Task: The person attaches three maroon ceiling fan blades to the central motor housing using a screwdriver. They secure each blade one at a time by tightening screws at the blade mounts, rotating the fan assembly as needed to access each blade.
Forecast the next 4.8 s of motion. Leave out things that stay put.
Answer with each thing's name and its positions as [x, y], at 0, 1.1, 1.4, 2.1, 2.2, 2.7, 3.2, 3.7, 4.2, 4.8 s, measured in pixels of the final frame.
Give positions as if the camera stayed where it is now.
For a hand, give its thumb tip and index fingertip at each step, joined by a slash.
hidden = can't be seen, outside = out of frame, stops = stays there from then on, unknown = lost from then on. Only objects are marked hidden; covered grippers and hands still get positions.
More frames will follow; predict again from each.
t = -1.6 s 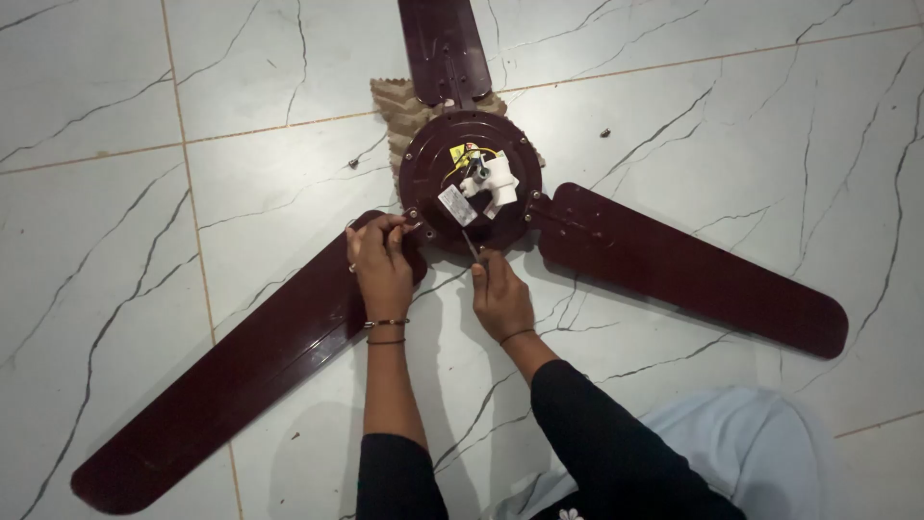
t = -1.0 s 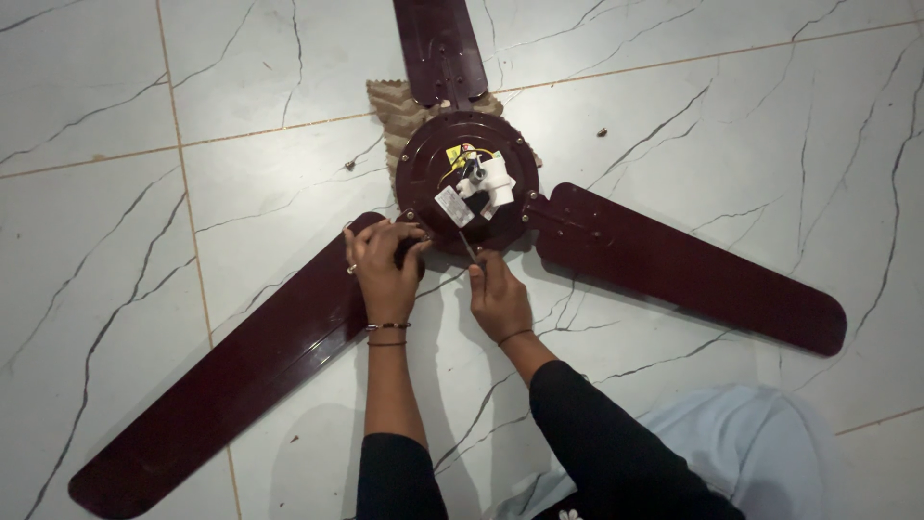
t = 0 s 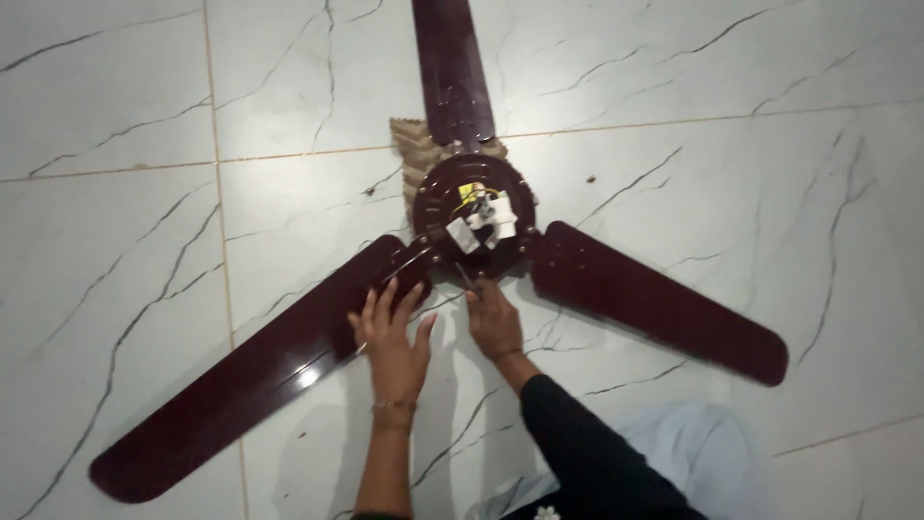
small screwdriver: [471, 283] [441, 256] [447, 255] [457, 251] [467, 259] [456, 269] [451, 269] [450, 260] stops
left hand: [434, 315]/[420, 287] [431, 298]/[427, 268] [433, 298]/[428, 268] [433, 298]/[428, 266] stops
right hand: [468, 291]/[476, 283] [440, 263]/[438, 251] [434, 262]/[446, 252] [451, 264]/[460, 242] [458, 269]/[464, 241] [466, 282]/[448, 262] [454, 275]/[452, 261] [452, 257]/[458, 256] [457, 262]/[463, 266] [462, 268]/[468, 263]

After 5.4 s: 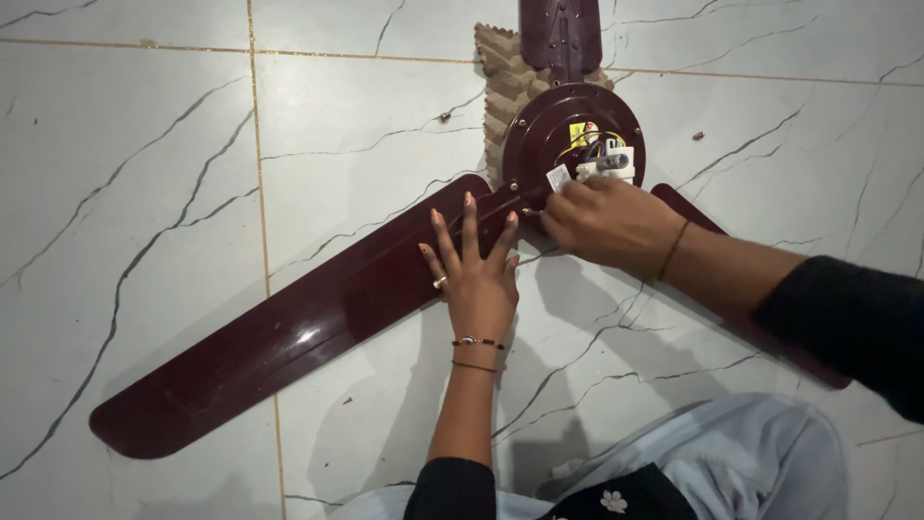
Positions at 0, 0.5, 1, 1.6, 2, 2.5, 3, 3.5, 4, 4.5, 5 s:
small screwdriver: [544, 214] [558, 212] [550, 213] [550, 211] [547, 214] [557, 209] [527, 208] [521, 211] [527, 193] [530, 207] [531, 206]
left hand: [518, 260]/[520, 216] [517, 259]/[519, 220] [520, 259]/[521, 218] [520, 258]/[522, 216] [523, 262]/[519, 216] [524, 266]/[520, 214] [524, 264]/[517, 216] [521, 261]/[514, 219] [528, 268]/[515, 211] [514, 256]/[477, 185] [494, 279]/[419, 194]
right hand: [569, 227]/[567, 214] [554, 204]/[576, 231] [577, 221]/[583, 210] [583, 225]/[574, 208] [568, 225]/[577, 221] [561, 218]/[588, 212] [539, 223]/[537, 202] [530, 219]/[526, 196] [533, 200]/[535, 192] [530, 212]/[532, 199] [531, 226]/[527, 201]

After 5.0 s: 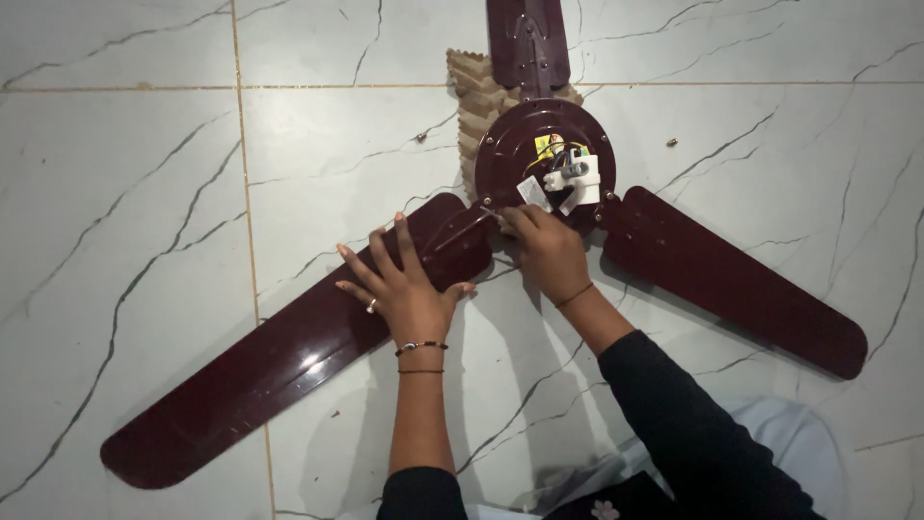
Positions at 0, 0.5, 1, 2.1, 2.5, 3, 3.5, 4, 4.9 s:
small screwdriver: [505, 221] [522, 220] [538, 232] [524, 224] [523, 224] [524, 224] [525, 227] [469, 219] [537, 228]
right hand: [506, 240]/[501, 216] [519, 231]/[515, 199] [542, 251]/[534, 225] [530, 225]/[534, 231] [524, 231]/[528, 227] [544, 240]/[551, 236] [521, 228]/[536, 255] [486, 228]/[494, 221] [541, 236]/[546, 229]

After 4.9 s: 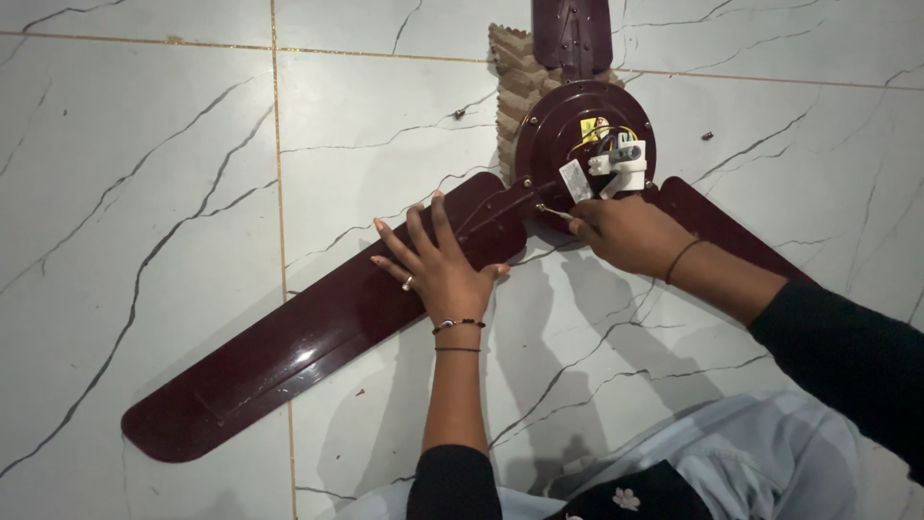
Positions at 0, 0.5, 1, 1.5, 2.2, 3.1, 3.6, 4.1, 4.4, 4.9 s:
small screwdriver: [570, 218] [559, 213] [565, 213] [559, 211] [575, 218] [533, 202] [584, 274] [555, 292] [558, 290] [574, 287]
right hand: [575, 226]/[578, 220] [583, 225]/[584, 219] [574, 220]/[579, 221] [579, 224]/[562, 217] [578, 224]/[570, 216] [541, 215]/[539, 198] [568, 281]/[570, 274] [548, 295]/[560, 291] [551, 294]/[564, 290] [569, 297]/[578, 297]

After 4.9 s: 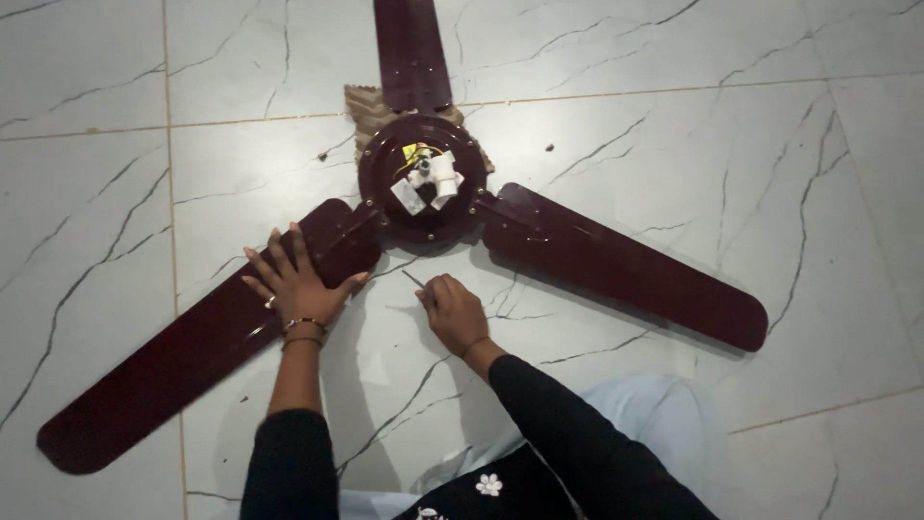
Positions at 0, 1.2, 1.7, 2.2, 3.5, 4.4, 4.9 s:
small screwdriver: [424, 289] [581, 253] [602, 233] [565, 250] [579, 208] [579, 224] [586, 193]
maroon fan blade: [410, 43] [410, 43] [416, 28] [409, 18] outside outside outside
left hand: [370, 279]/[292, 227] [367, 275]/[289, 218] [355, 271]/[288, 200] [303, 157]/[285, 156] [380, 281]/[391, 280] [522, 284]/[522, 304] [521, 294]/[530, 282]
right hand: [420, 298]/[430, 298] [554, 264]/[566, 287] [564, 263]/[602, 269] [545, 277]/[574, 277] [563, 234]/[580, 238] [559, 240]/[583, 248] [565, 214]/[592, 219]

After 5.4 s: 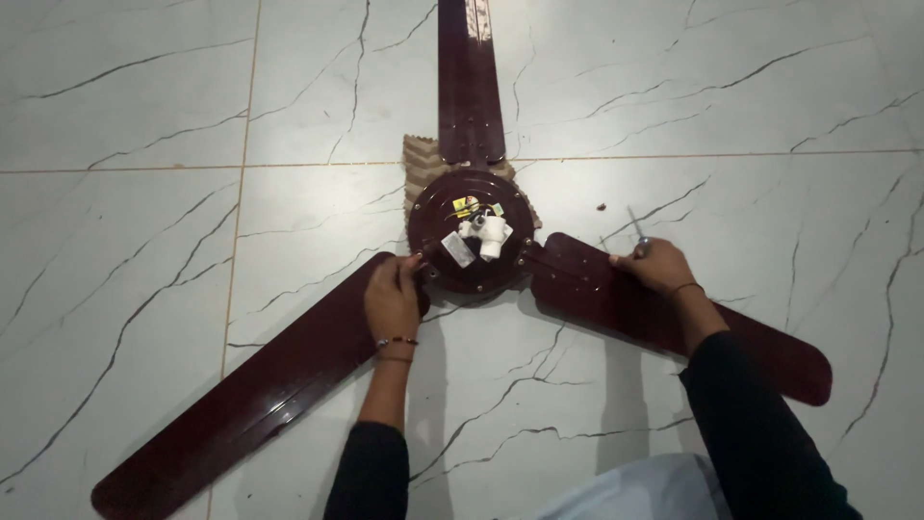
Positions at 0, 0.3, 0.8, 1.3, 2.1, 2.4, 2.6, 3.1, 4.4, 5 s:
small screwdriver: [641, 240] [603, 207] [560, 210] [556, 210] [594, 201] [629, 214] [642, 212] [638, 216] [538, 131] [540, 120]
maroon fan blade: [468, 72] [469, 69] [471, 68] [478, 71] [470, 76] [480, 68] [480, 68] [480, 68] [470, 59] [476, 52]
left hand: [410, 258]/[407, 264] [396, 239]/[392, 231] [417, 240]/[405, 246] [418, 245]/[408, 245] [413, 244]/[403, 244] [382, 222]/[382, 225] [558, 233]/[561, 206] [608, 204]/[604, 189] [425, 199]/[428, 197] [434, 198]/[435, 196]
right hand: [611, 256]/[638, 262] [584, 217]/[592, 219] [550, 208]/[546, 209] [545, 205]/[544, 204] [587, 210]/[591, 204] [612, 216]/[621, 212] [621, 211]/[628, 212] [613, 219]/[623, 216] [507, 146]/[530, 151] [514, 134]/[525, 135]

